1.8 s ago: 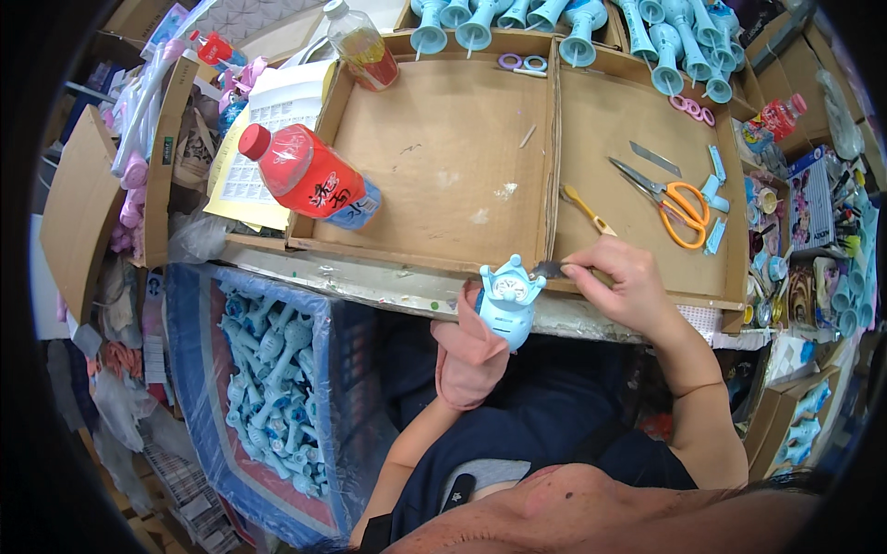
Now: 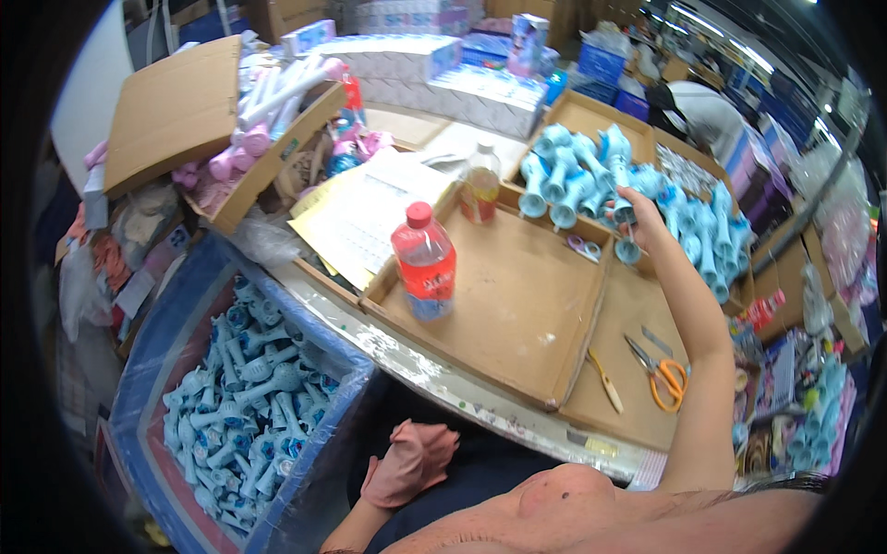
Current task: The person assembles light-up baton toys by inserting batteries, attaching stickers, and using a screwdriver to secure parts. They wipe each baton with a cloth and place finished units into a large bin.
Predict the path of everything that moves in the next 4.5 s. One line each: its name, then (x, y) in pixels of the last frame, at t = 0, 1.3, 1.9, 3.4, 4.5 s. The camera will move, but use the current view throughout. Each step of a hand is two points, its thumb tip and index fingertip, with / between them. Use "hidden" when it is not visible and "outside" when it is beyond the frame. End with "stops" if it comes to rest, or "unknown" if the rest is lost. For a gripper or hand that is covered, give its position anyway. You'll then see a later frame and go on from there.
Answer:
light blue crown baton: (618, 169) hidden hidden (628, 201) (628, 201)
light blue crown baton: hidden hidden (241, 344) (411, 420) (440, 423)
pink cloth: (413, 461) (233, 453) (241, 444) (345, 413) (372, 395)
left hand: (414, 442)/(422, 430) (248, 445)/(228, 444) (259, 434)/(242, 437) (341, 353)/(393, 360) (426, 409)/(409, 357)
right hand: (619, 187)/(614, 196) (276, 377)/(260, 359) (242, 330)/(245, 293) (477, 442)/(441, 479) (472, 433)/(461, 479)

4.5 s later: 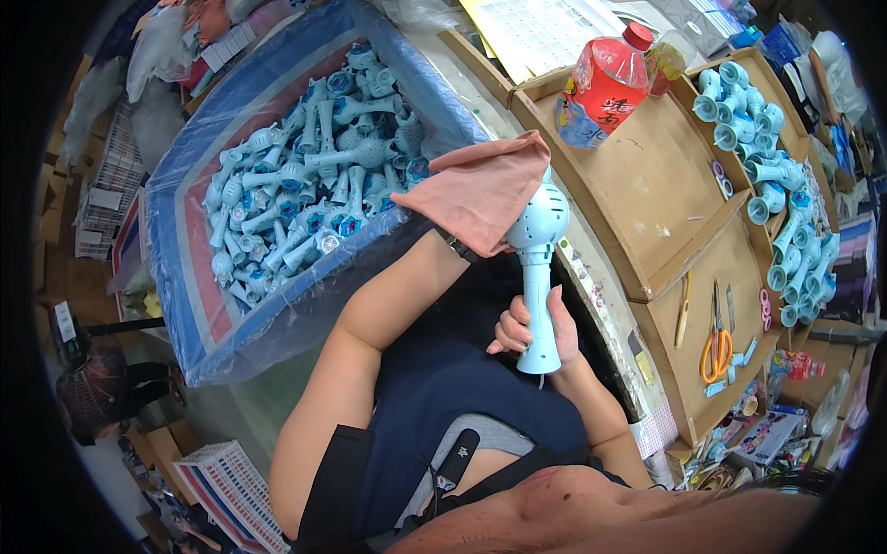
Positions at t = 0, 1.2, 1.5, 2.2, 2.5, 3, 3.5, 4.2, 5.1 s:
light blue crown baton: (536, 252) (520, 236) (508, 254) (532, 297) (530, 300) (528, 286) (538, 303) (513, 298) (534, 242)
pink cloth: (478, 191) (468, 215) (462, 214) (487, 241) (487, 241) (481, 217) (485, 275) (465, 239) (482, 265)
left hand: (526, 232)/(540, 170) (468, 146)/(520, 151) (466, 158)/(542, 186) (551, 251)/(554, 252) (545, 237)/(541, 247) (486, 166)/(495, 190) (539, 276)/(582, 242) (485, 193)/(505, 201) (554, 268)/(542, 254)
right hand: (562, 280)/(525, 323) (503, 286)/(526, 278) (476, 324)/(484, 312) (530, 353)/(545, 338) (534, 353)/(552, 337) (531, 346)/(548, 329) (525, 297)/(537, 285) (514, 350)/(523, 327) (598, 259)/(583, 236)

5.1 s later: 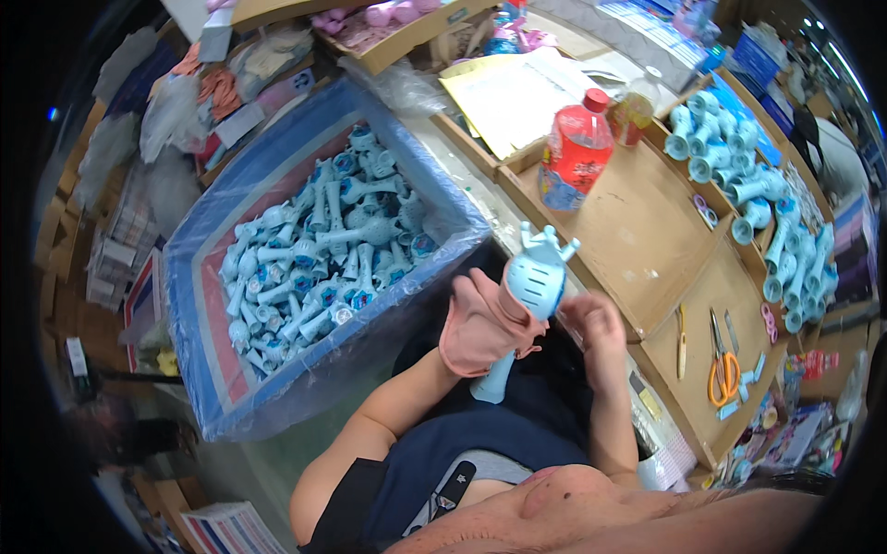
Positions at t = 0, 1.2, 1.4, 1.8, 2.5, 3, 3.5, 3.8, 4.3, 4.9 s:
light blue crown baton: (527, 302) (602, 326) (592, 302) (596, 294) (597, 290) (599, 296) (601, 298) (600, 301) stops
pink cloth: (482, 327) (527, 382) (517, 363) (532, 352) (544, 355) stops
thin screwdriver: hidden hidden hidden hidden (634, 400) (623, 402) (619, 394) (617, 392) (602, 396) (601, 398)
left hand: (547, 323)/(536, 311) (572, 374)/(594, 390) (560, 305)/(595, 358) (580, 389)/(587, 373) (595, 360)/(605, 331) (592, 347)/(603, 347) (583, 353)/(584, 351) (581, 365)/(592, 357) (580, 361)/(594, 351) (581, 359)/(595, 348)
right hand: (586, 309)/(573, 291) (677, 278)/(634, 234) (679, 294)/(682, 283) (712, 374)/(723, 375) (652, 413)/(654, 403) (628, 416)/(636, 404) (624, 406)/(627, 401) (629, 381)/(617, 402) (612, 397)/(607, 402) (613, 390)/(600, 409)

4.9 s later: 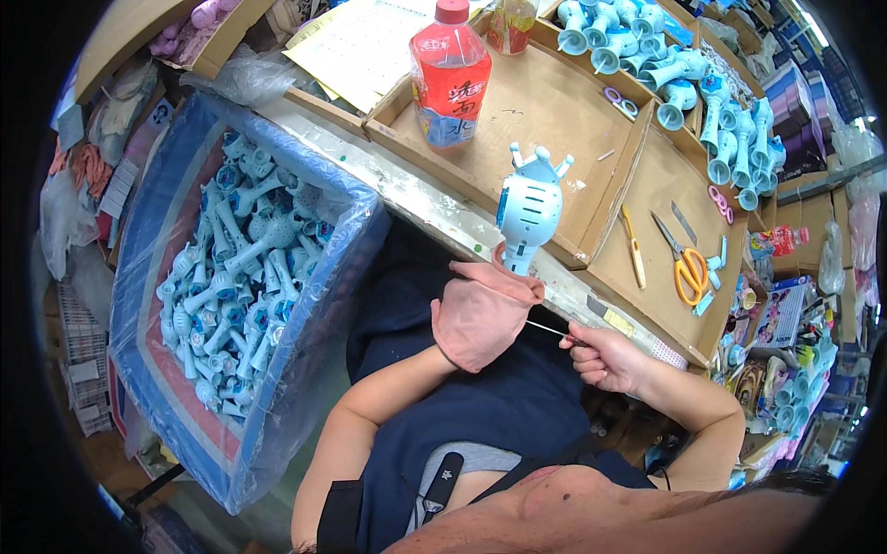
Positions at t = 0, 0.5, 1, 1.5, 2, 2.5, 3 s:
light blue crown baton: (524, 238) (519, 237) (509, 233) (509, 241) (519, 231) (547, 236) (483, 306)
pink cloth: (481, 314) (479, 313) (456, 315) (461, 322) (464, 338) (468, 335) (412, 277)
thin screwdriver: (563, 334) (562, 334) (618, 307) (671, 277) stops
left hand: (527, 303)/(538, 286) (523, 300)/(533, 289) (487, 249)/(520, 285) (491, 269)/(528, 286) (483, 278)/(523, 324) (507, 283)/(525, 329) (390, 220)/(464, 227)
right hand: (574, 322)/(567, 346) (565, 346)/(571, 333) (630, 309)/(623, 310) (593, 303)/(592, 296) (541, 243)/(497, 235) (585, 235)/(519, 224) (478, 342)/(502, 323)

